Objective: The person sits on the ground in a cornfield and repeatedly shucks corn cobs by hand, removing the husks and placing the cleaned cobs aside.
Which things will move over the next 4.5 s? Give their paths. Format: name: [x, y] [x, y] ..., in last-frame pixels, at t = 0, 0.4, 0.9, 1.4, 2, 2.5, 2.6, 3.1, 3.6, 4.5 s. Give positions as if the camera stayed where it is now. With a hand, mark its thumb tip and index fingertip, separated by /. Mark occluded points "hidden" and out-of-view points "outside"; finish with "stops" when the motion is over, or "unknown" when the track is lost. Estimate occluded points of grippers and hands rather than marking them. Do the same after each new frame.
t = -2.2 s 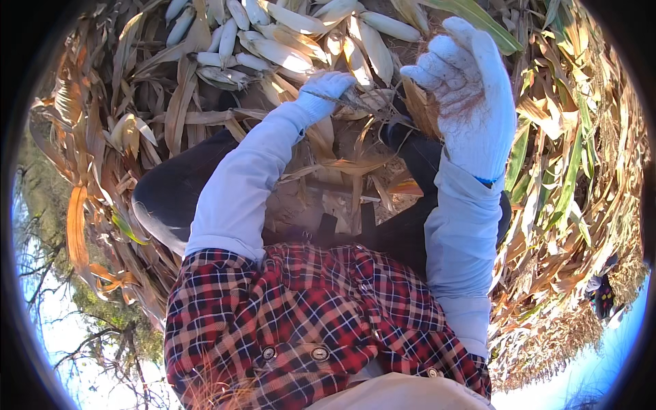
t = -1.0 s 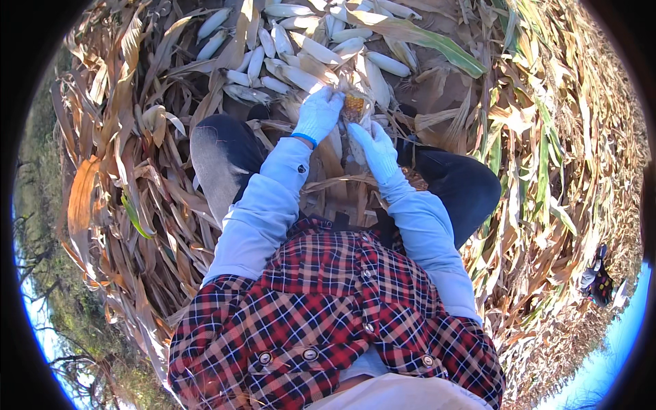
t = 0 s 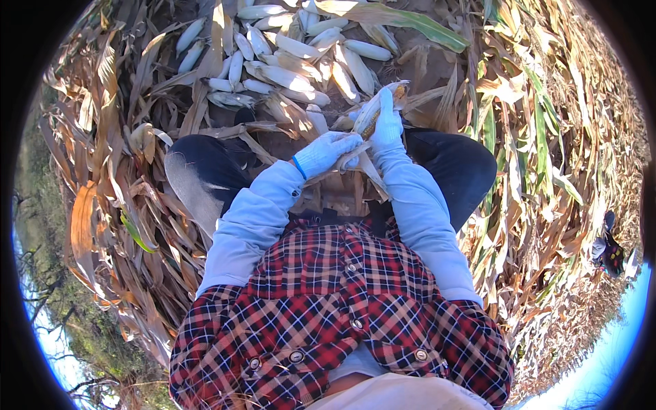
short ear of corn: [375, 111] [349, 119] [335, 115] [349, 115] [377, 109] [359, 108] [360, 111] [362, 115] [357, 120] [341, 105]
bunch of dry corn husk leaves: hidden hidden hidden hidden [326, 127] [345, 164] [348, 166] [344, 173] [341, 178] hidden
left hand: [358, 139]/[362, 144] [333, 105]/[319, 90] [317, 91]/[322, 93] [324, 98]/[334, 97] [301, 97]/[307, 100] [353, 127]/[349, 100] [354, 136]/[346, 107] [358, 146]/[353, 138] [358, 154]/[347, 143] [351, 132]/[333, 114]
right hand: [387, 91]/[377, 95] [332, 123]/[348, 107] [326, 125]/[344, 105] [345, 106]/[347, 100] [400, 92]/[402, 93] [357, 95]/[368, 91] [367, 91]/[374, 90] [367, 91]/[374, 91] [349, 102]/[355, 100] [361, 84]/[339, 87]

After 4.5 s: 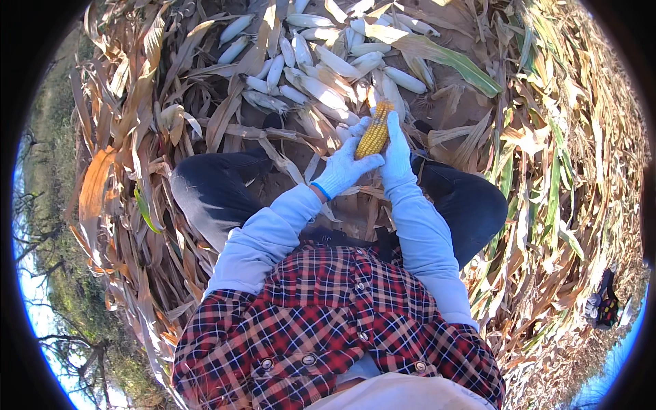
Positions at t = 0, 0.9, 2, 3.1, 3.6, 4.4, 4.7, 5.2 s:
short ear of corn: [374, 131] outside stops
long ear of corn: [346, 143] [346, 143] [346, 143] [346, 143] [346, 143] [347, 152] [346, 113] [383, 72]
left hand: [378, 158]/[362, 137] [297, 76]/[296, 78] [330, 175]/[325, 165] [326, 174]/[322, 166] [339, 117]/[335, 117] [355, 145]/[340, 136] [349, 128]/[336, 118] [350, 91]/[353, 88]
right hand: [395, 114]/[373, 112] [379, 120]/[372, 115] [355, 158]/[365, 153] [360, 155]/[366, 149] [359, 161]/[365, 157] [349, 172]/[354, 165] [350, 168]/[357, 162] [390, 78]/[370, 73]

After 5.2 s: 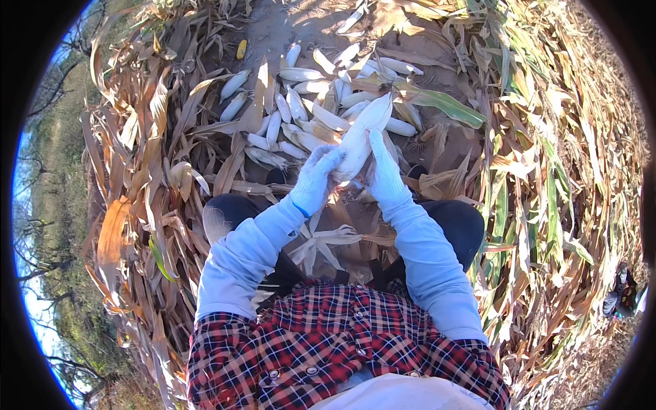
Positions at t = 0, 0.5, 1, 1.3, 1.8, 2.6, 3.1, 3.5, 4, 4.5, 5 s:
long ear of corn: [362, 137] [348, 146] [336, 150] [333, 152] [332, 155] [330, 157] [329, 158] [329, 158] [330, 158] [328, 161] [326, 193]
left hand: [339, 153]/[342, 148] [336, 134]/[338, 129] [325, 122]/[323, 116] [323, 123]/[322, 118] [322, 124]/[320, 121] [322, 126]/[319, 123] [322, 127]/[319, 124] [321, 127]/[319, 124] [321, 128]/[320, 125] [321, 128]/[319, 125] [317, 137]/[320, 139]
right hand: [373, 136]/[356, 131] [356, 148]/[350, 142] [340, 160]/[342, 148] [336, 165]/[340, 150] [333, 169]/[340, 151] [331, 170]/[337, 152] [329, 172]/[337, 153] [330, 172]/[338, 154] [329, 172]/[338, 154] [329, 175]/[339, 155] [330, 185]/[341, 169]

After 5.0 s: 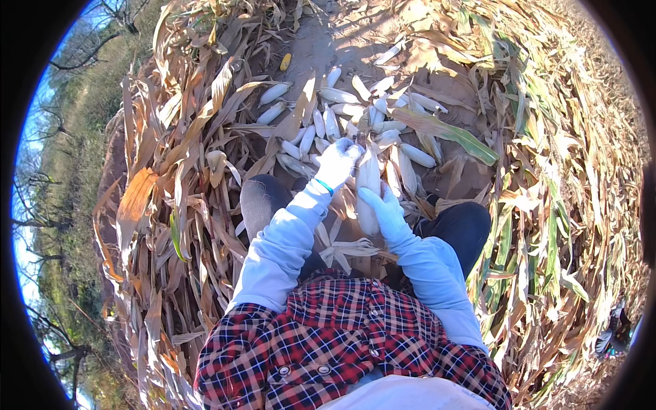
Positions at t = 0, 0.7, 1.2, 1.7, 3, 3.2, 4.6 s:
long ear of corn: [368, 189] [391, 198] [403, 186] [381, 193] [398, 189] [406, 186] [374, 200]
left hand: [357, 147]/[358, 151] [379, 193]/[381, 194] [353, 231]/[351, 230] [380, 171]/[377, 167] [343, 184]/[344, 183] [330, 209]/[328, 212] [364, 171]/[362, 169]
right hand: [363, 190]/[371, 181] [406, 181]/[380, 175] [412, 178]/[401, 173] [391, 184]/[372, 183] [408, 177]/[402, 177] [415, 176]/[411, 175] [371, 200]/[369, 190]

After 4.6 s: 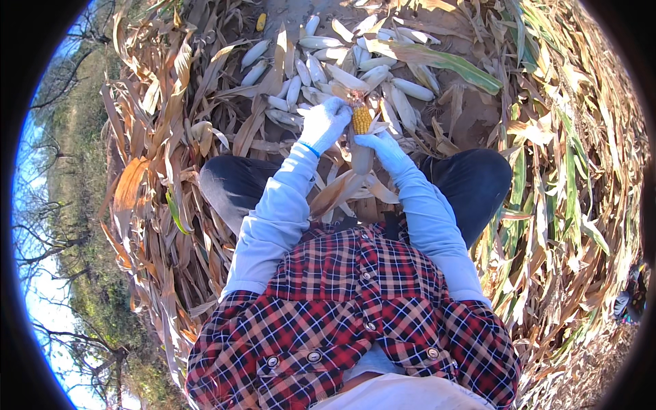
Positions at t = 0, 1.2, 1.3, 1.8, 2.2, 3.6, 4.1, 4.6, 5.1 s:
long ear of corn: [362, 137] [395, 120] [394, 119] [376, 118] [365, 120] [389, 122] [380, 120] [349, 131] [358, 122]
left hand: [347, 109]/[345, 107] [302, 126]/[307, 126] [298, 127]/[301, 127] [377, 133]/[364, 111] [365, 126]/[349, 109] [355, 118]/[357, 120] [337, 120]/[325, 111] [347, 108]/[343, 104] [359, 104]/[345, 97]
right hand: [357, 137]/[356, 127] [403, 107]/[393, 104] [402, 107]/[394, 104] [377, 114]/[373, 109] [377, 116]/[371, 105] [397, 109]/[387, 108] [374, 115]/[386, 102] [359, 128]/[361, 117] [354, 132]/[350, 127]

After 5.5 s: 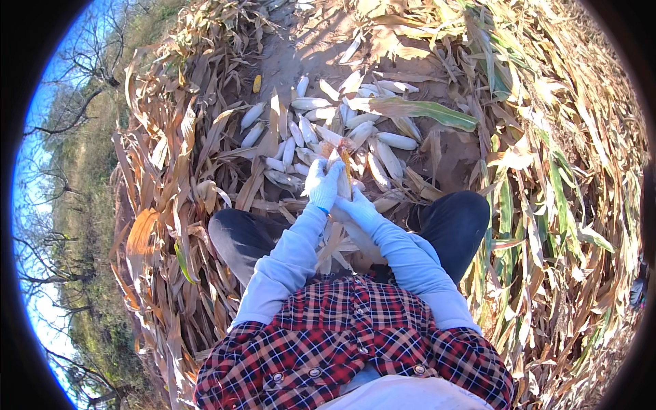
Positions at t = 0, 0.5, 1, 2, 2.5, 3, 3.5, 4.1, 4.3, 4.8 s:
long ear of corn: [342, 183] [344, 179] [350, 183] [380, 181] [373, 182] [369, 183] [366, 185] stops
left hand: [341, 165]/[333, 163] [333, 166]/[328, 165] [344, 167]/[341, 166] [326, 185]/[305, 165] [367, 213]/[355, 193] [367, 215]/[359, 205] [365, 219]/[356, 211] stops
right hand: [332, 197]/[339, 185] [338, 189]/[335, 183] [355, 177]/[342, 175] [372, 169]/[384, 167] [371, 169]/[373, 169] [362, 171]/[368, 167] [358, 175]/[362, 173] [357, 177]/[359, 177] [353, 180]/[359, 175] [347, 182]/[365, 171]

